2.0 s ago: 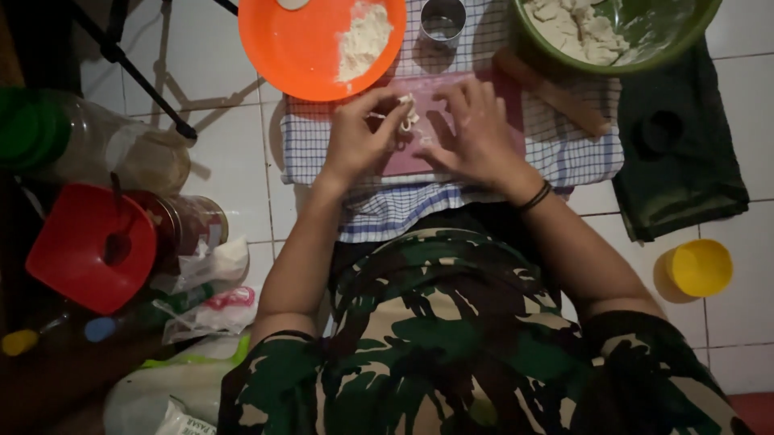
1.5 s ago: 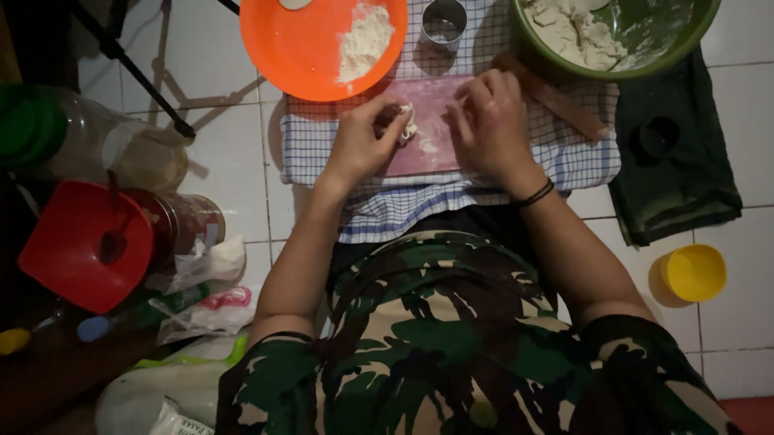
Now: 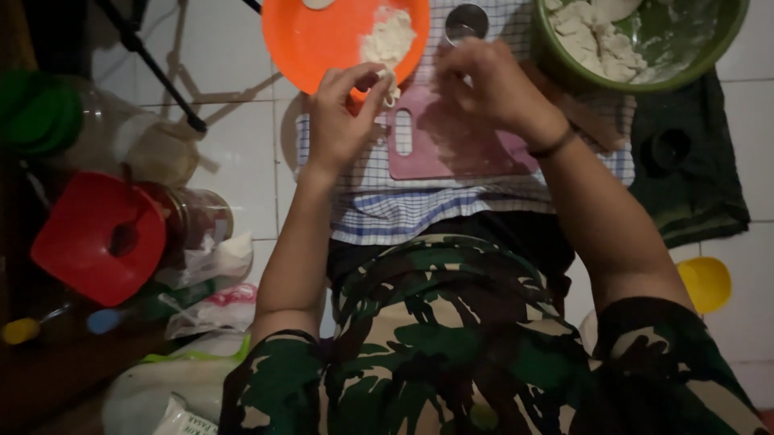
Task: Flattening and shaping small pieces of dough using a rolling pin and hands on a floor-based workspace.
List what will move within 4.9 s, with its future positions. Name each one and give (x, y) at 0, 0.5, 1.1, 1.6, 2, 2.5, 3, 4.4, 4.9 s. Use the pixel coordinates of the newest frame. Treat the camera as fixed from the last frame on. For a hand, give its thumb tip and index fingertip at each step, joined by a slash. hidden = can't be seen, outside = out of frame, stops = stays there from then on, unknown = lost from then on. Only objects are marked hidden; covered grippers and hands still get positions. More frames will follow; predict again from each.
small piece of white dough: (391, 87) (425, 101) (426, 114) (419, 113) (415, 116) (422, 153) (417, 150) (479, 111) (478, 108)
left hand: (386, 86)/(381, 70) (427, 99)/(425, 83) (427, 113)/(429, 96) (423, 110)/(420, 95) (419, 108)/(414, 91) (418, 151)/(425, 135) (417, 149)/(422, 131) (473, 117)/(475, 105) (476, 112)/(477, 96)
right hand: (444, 84)/(438, 83) (472, 103)/(469, 99) (485, 126)/(477, 113) (472, 156)/(469, 117) (477, 180)/(464, 146) (461, 169)/(451, 132) (457, 175)/(445, 143) (473, 122)/(479, 105) (477, 118)/(479, 97)

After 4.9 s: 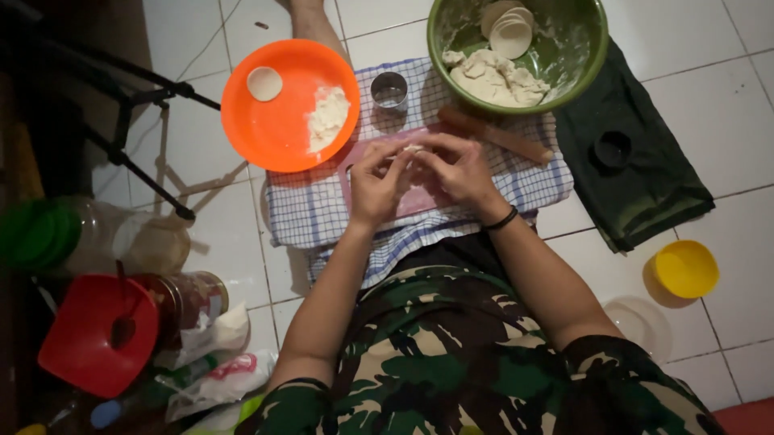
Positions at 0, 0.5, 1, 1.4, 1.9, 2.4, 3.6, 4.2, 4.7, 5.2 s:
small piece of white dough: (412, 150) (410, 148) (405, 148) (413, 156) (397, 156) (422, 150) (418, 153) (417, 156) (408, 149) (415, 146)
left hand: (412, 153)/(409, 140) (413, 156)/(400, 133) (422, 158)/(408, 139) (413, 157)/(411, 146) (405, 155)/(401, 145) (412, 157)/(420, 157) (420, 157)/(416, 142) (424, 165)/(417, 146) (412, 150)/(401, 132) (413, 150)/(409, 138)
right hand: (414, 158)/(410, 141) (422, 156)/(414, 147) (412, 169)/(405, 144) (417, 165)/(414, 155) (406, 175)/(401, 152) (416, 159)/(416, 142) (414, 164)/(413, 140) (423, 161)/(421, 147) (413, 170)/(411, 138) (416, 154)/(417, 132)

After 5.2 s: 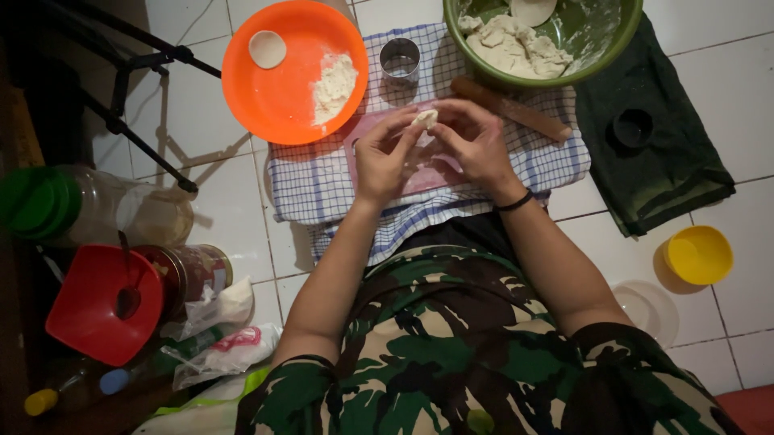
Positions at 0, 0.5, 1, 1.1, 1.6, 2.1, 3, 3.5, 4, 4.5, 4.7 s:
small piece of white dough: (426, 118) (420, 120) (421, 132) (423, 124) (424, 125) (421, 122) (422, 133) (432, 121) (465, 112) stops
left hand: (423, 123)/(419, 110) (427, 121)/(420, 104) (426, 130)/(420, 119) (425, 129)/(421, 122) (428, 129)/(424, 107) (414, 125)/(415, 118) (425, 130)/(422, 115) (422, 130)/(420, 119) (465, 71)/(463, 67) (513, 19)/outside (521, 12)/(525, 7)
right hand: (427, 127)/(429, 104) (423, 132)/(425, 110) (433, 138)/(429, 131) (431, 134)/(429, 125) (431, 130)/(429, 119) (430, 130)/(426, 123) (432, 136)/(431, 128) (429, 132)/(427, 123) (533, 55)/(532, 53) (568, 35)/(571, 21) (571, 30)/(571, 20)

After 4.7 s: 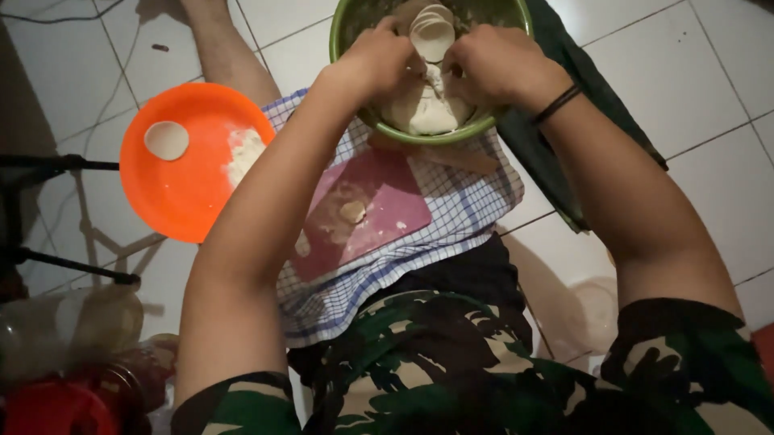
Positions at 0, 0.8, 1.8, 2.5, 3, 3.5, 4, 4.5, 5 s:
small piece of white dough: (352, 211) (352, 211) (352, 211) (352, 211) (328, 239) (334, 229) (350, 225) (335, 226) (342, 235)
left hand: (413, 76)/(417, 70) (401, 53)/(421, 18) (415, 99)/(416, 91) (321, 188)/(321, 175) (305, 225)/(305, 209) (343, 232)/(329, 212) (357, 241)/(342, 217) (330, 229)/(326, 204) (334, 229)/(332, 203)
right hand: (460, 89)/(458, 79) (481, 74)/(472, 63) (467, 124)/(455, 109) (360, 179)/(344, 172) (338, 244)/(325, 225) (348, 220)/(336, 209) (350, 228)/(340, 209) (337, 235)/(327, 216) (342, 232)/(332, 222)

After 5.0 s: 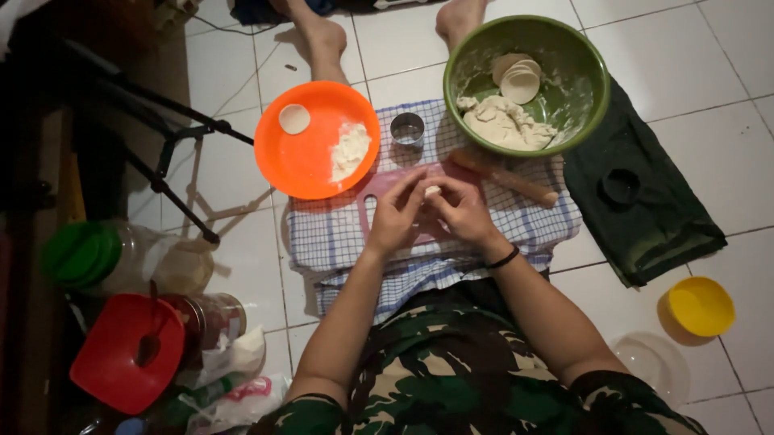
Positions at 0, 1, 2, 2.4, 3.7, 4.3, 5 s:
left hand: (425, 187)/(426, 168) (421, 188)/(422, 185) (420, 186)/(420, 183) (423, 183)/(423, 180) (424, 183)/(428, 183) (416, 181)/(417, 167) (419, 178)/(417, 171)
right hand: (426, 194)/(419, 184) (419, 200)/(407, 176) (416, 195)/(419, 181) (415, 203)/(419, 176) (413, 204)/(413, 164) (427, 180)/(434, 158) (416, 195)/(417, 163)

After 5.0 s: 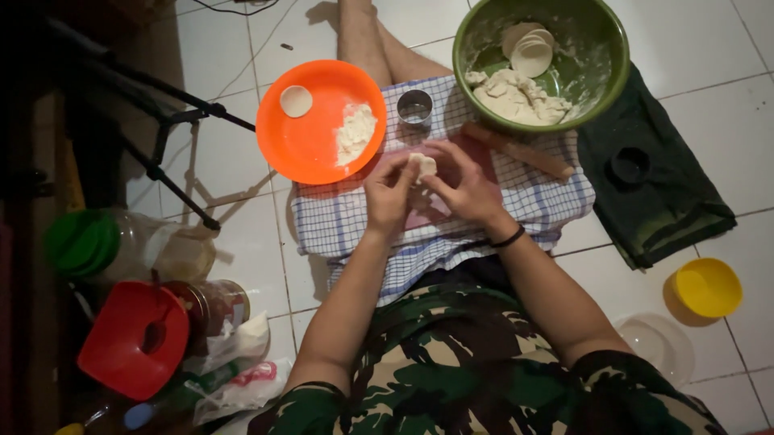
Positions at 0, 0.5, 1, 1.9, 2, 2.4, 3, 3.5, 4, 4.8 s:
small piece of white dough: (422, 166) (426, 167) (398, 148) (427, 161) (426, 164) (434, 167) (427, 158) stops
left hand: (422, 159)/(420, 151) (419, 155)/(419, 148) (384, 147)/(389, 140) (421, 163)/(430, 159) (421, 163)/(430, 157) (428, 167)/(421, 152) (422, 160)/(418, 150) (434, 168)/(428, 155) (423, 162)/(418, 142) (435, 164)/(437, 140)
right hand: (420, 176)/(420, 142) (421, 181)/(419, 153) (430, 189)/(434, 182) (417, 171)/(424, 139) (422, 175)/(419, 141) (431, 168)/(429, 155) (425, 173)/(436, 128) (424, 179)/(425, 156) (430, 165)/(436, 137) (430, 169)/(432, 144)

